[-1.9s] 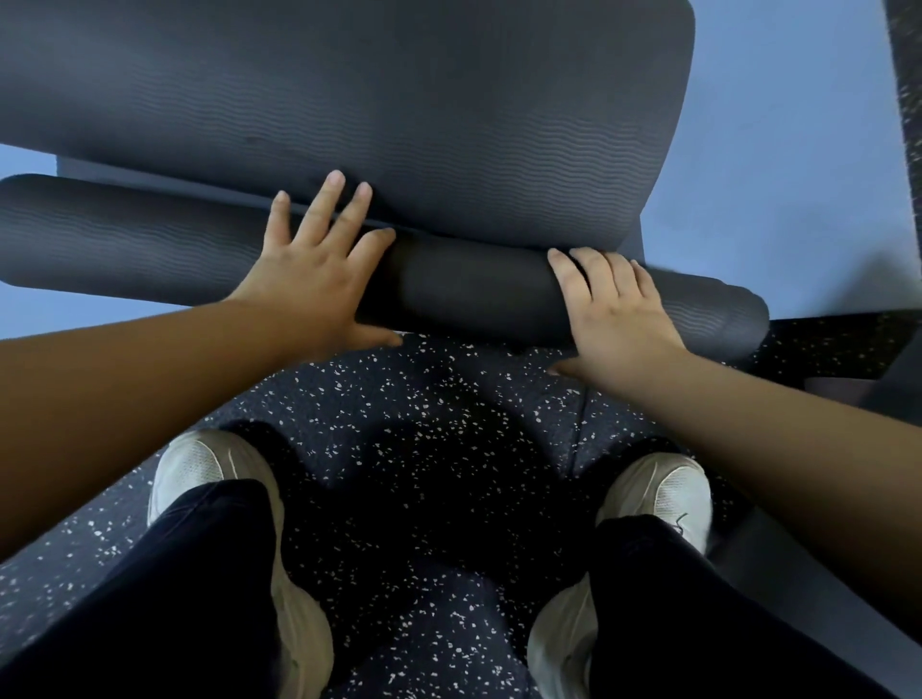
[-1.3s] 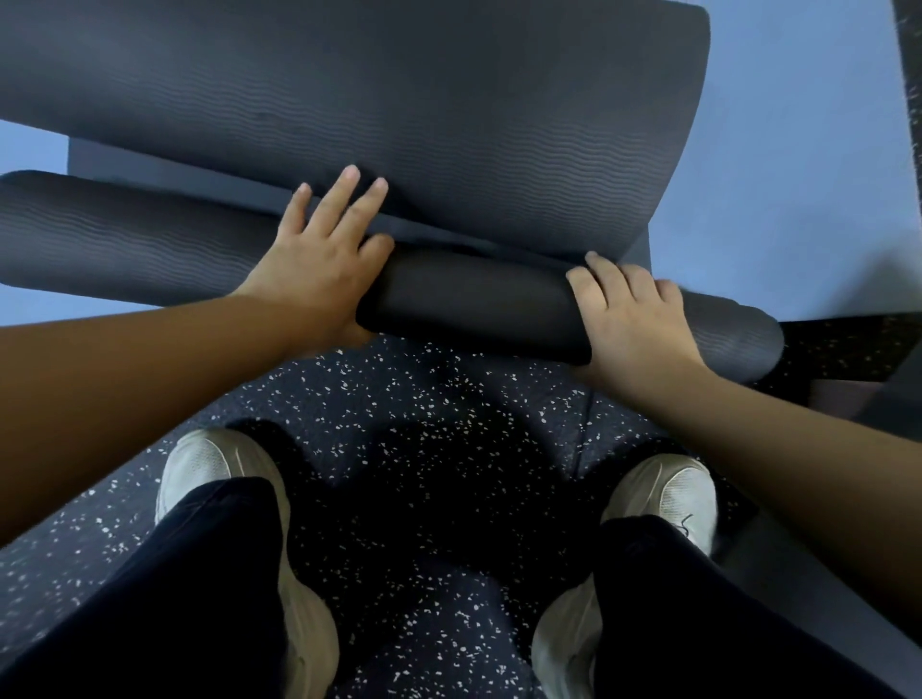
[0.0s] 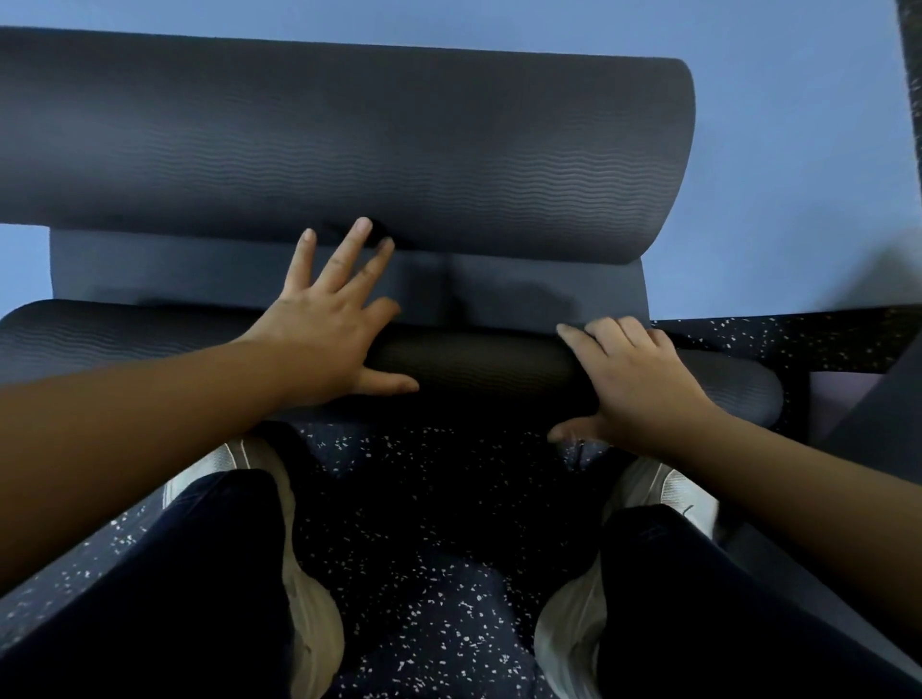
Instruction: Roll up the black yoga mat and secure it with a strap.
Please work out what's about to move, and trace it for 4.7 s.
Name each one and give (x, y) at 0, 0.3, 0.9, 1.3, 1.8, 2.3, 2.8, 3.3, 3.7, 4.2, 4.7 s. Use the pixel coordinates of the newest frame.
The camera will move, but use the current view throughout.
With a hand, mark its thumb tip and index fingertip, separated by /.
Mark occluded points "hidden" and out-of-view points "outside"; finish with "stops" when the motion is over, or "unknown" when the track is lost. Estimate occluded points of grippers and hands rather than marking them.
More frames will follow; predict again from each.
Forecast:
black yoga mat: (382, 295) (386, 287) (390, 273) (388, 255) (391, 245) (393, 230) (385, 309) (382, 317) (385, 292) (391, 276) (388, 262)
left hand: (417, 375)/(376, 311) (414, 334)/(374, 297) (407, 286)/(379, 246) (395, 278)/(382, 237) (409, 346)/(411, 253) (386, 335)/(418, 221) (374, 419)/(411, 312) (409, 397)/(397, 326) (399, 335)/(372, 293) (407, 343)/(384, 284) (411, 342)/(408, 258)
right hand: (549, 439)/(573, 343) (546, 398)/(571, 317) (563, 366)/(567, 342) (552, 381)/(571, 303) (541, 336)/(562, 244) (568, 346)/(571, 249) (570, 435)/(573, 341) (533, 429)/(568, 351) (539, 398)/(567, 342) (544, 342)/(565, 302) (564, 331)/(554, 302)

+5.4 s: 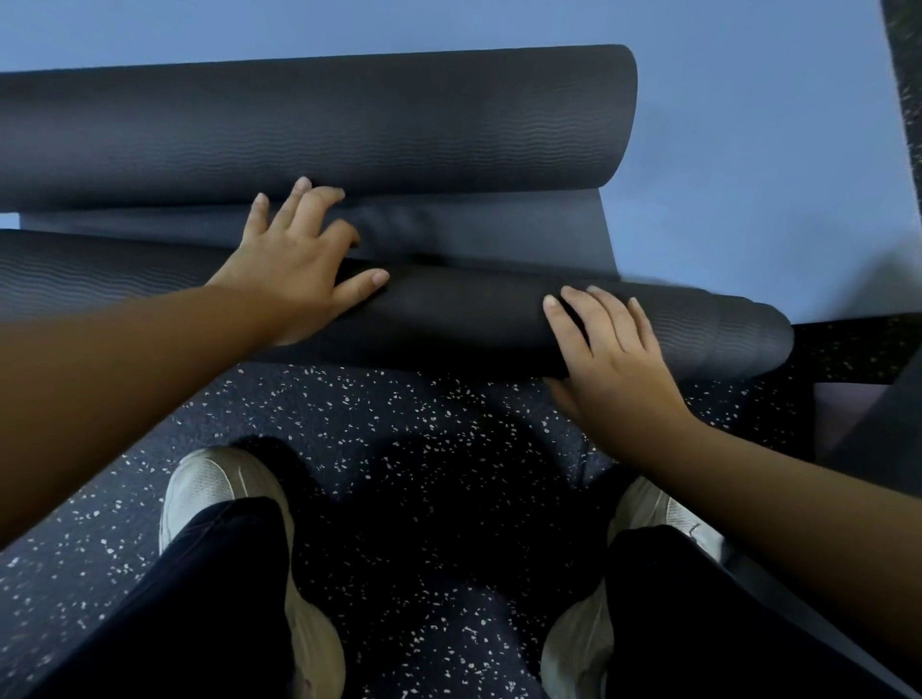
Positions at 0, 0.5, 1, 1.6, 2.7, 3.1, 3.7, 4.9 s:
black yoga mat: (382, 259) (375, 241) (382, 298) (380, 360) (383, 310) (379, 292) (376, 270) (379, 265)
left hand: (382, 275)/(346, 243) (381, 349)/(372, 218) (380, 399)/(374, 295) (385, 469)/(378, 360) (383, 290)/(357, 238) (362, 257)/(331, 173) (351, 240)/(311, 146) (351, 361)/(323, 251)
right hand: (557, 386)/(560, 306) (543, 355)/(546, 233) (564, 410)/(566, 314) (579, 482)/(576, 377) (565, 396)/(593, 337) (579, 365)/(592, 320) (588, 407)/(589, 328) (585, 379)/(593, 285)

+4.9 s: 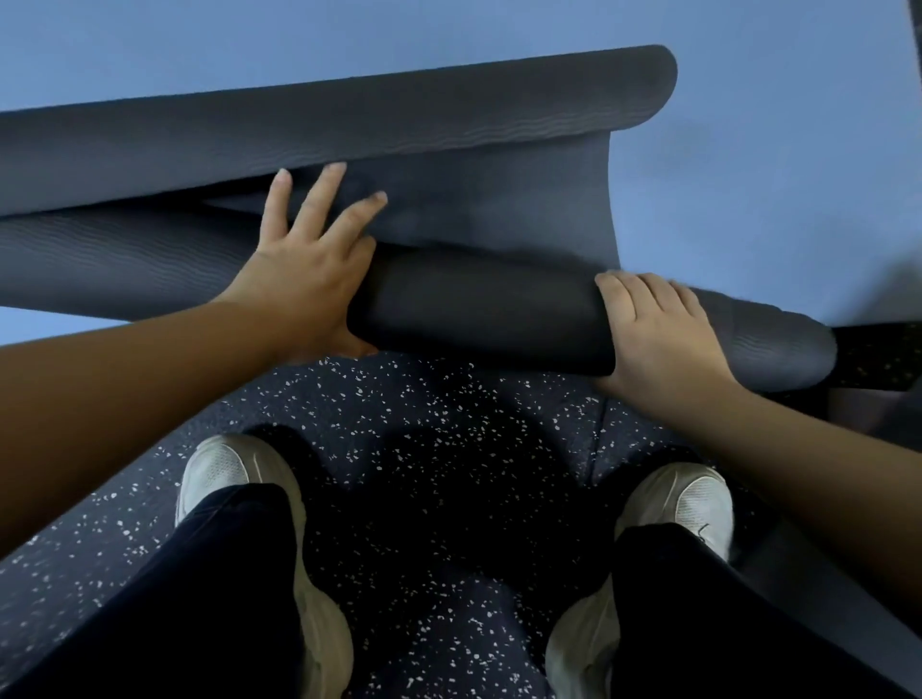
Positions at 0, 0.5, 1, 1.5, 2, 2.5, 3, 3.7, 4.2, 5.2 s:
black yoga mat: (396, 259) (390, 350) (388, 343) (403, 324) (403, 302) (407, 285) (409, 271) (416, 268) (419, 276) (406, 303)
left hand: (366, 354)/(341, 244) (348, 462)/(332, 356) (393, 382)/(350, 315) (400, 316)/(372, 238) (393, 316)/(365, 245) (410, 264)/(447, 216) (430, 273)/(433, 239) (480, 281)/(479, 204) (441, 322)/(428, 311) (429, 345)/(456, 327)
right hand: (597, 379)/(609, 285) (588, 474)/(596, 376) (590, 471)/(604, 359) (588, 410)/(614, 343) (615, 351)/(637, 327) (613, 396)/(634, 318) (619, 348)/(654, 281) (617, 368)/(646, 298) (621, 320)/(646, 245) (502, 531)/(463, 494)

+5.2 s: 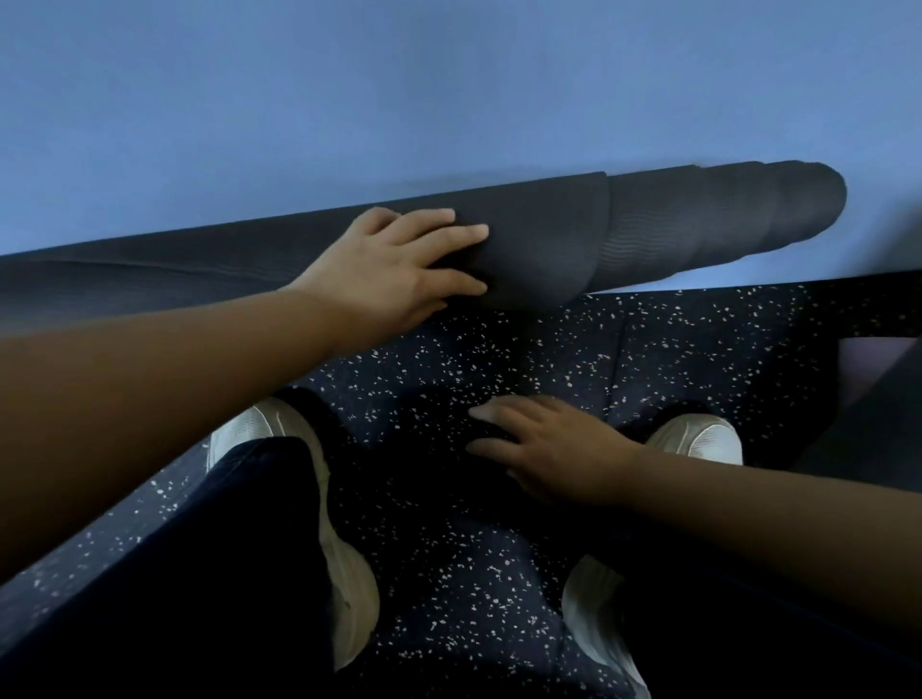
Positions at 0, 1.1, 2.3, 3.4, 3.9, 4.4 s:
black yoga mat: (418, 259) (409, 236) (575, 170) hidden hidden hidden
left hand: (442, 300)/(468, 284) (463, 242)/(470, 191) (596, 244)/(654, 81) unknown
right hand: (517, 481)/(479, 448) (549, 398)/(548, 391) (756, 304)/(777, 308) unknown

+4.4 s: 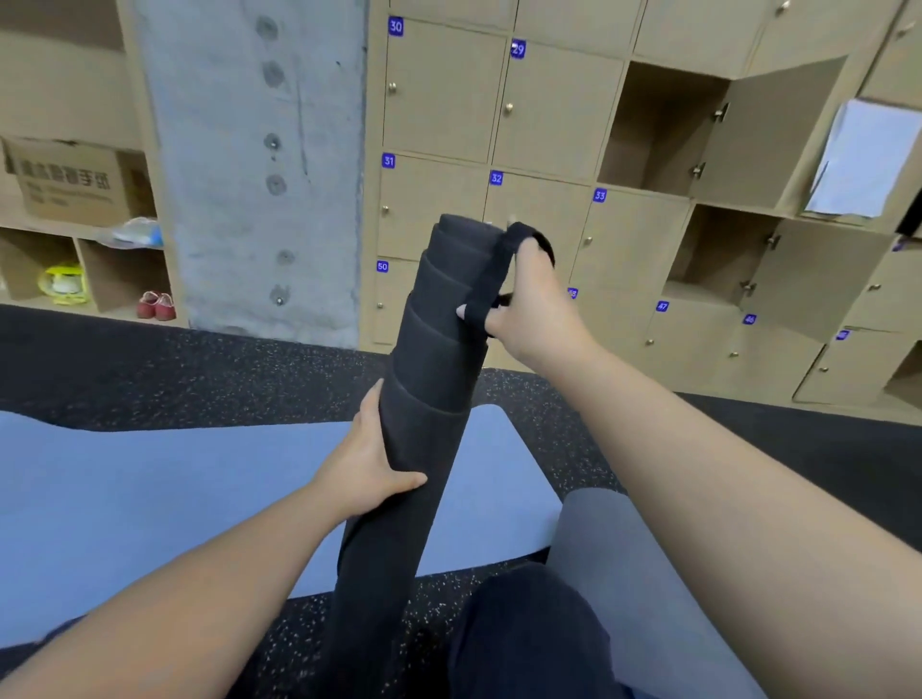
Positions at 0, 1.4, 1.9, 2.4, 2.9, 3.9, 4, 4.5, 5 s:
black yoga mat: (411, 447) (369, 459) (357, 516) (365, 517) (379, 546) (378, 543) (372, 541) (385, 523) (396, 541)
black elastic strap: (500, 267) (437, 278) (403, 383) (437, 422) (446, 448) (424, 419) (415, 418) (425, 437) (443, 456)
left hand: (430, 471)/(385, 369) (306, 450)/(348, 371) (312, 443)/(336, 393) (351, 497)/(353, 437) (421, 492)/(348, 405) (402, 452)/(380, 406) (387, 442)/(371, 402) (380, 425)/(396, 405) (355, 464)/(373, 433)
right hand: (458, 303)/(496, 235) (396, 314)/(421, 235) (355, 428)/(381, 340) (374, 428)/(386, 347) (401, 449)/(396, 404) (405, 451)/(400, 406) (398, 463)/(397, 418) (400, 460)/(410, 427) (416, 480)/(438, 456)

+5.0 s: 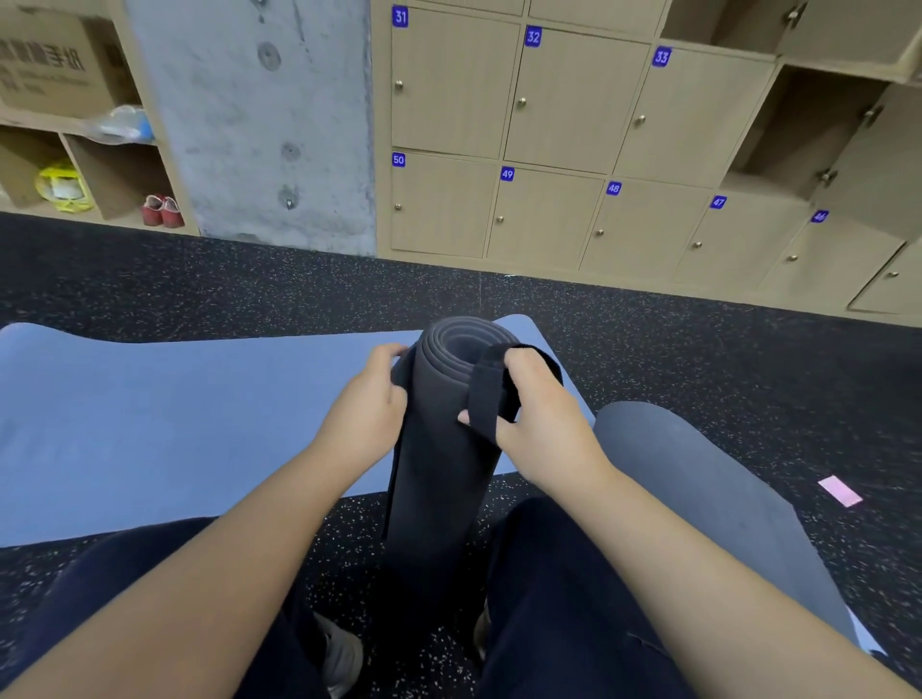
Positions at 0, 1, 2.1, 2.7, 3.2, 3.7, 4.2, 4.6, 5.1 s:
black yoga mat: (439, 468) (435, 442) (435, 387) (441, 367) (449, 364) (448, 366) (452, 359) stops
black elastic strap: (493, 378) (474, 347) (478, 325) (473, 295) (491, 275) (468, 290) (459, 278) (469, 268) (463, 250)
left hand: (388, 384)/(407, 349) (375, 353)/(398, 355) (426, 312)/(428, 285) (469, 327)/(432, 274) (469, 304)/(449, 273) (426, 299)/(436, 271) (387, 312)/(435, 307) (407, 305)/(450, 270) (405, 307)/(446, 260)
right hand: (462, 405)/(486, 377) (469, 380)/(429, 328) (457, 346)/(435, 293) (453, 329)/(452, 318) (464, 319)/(477, 309) (467, 327)/(460, 293) (469, 318)/(471, 268) (465, 318)/(478, 275) (461, 316)/(479, 276)

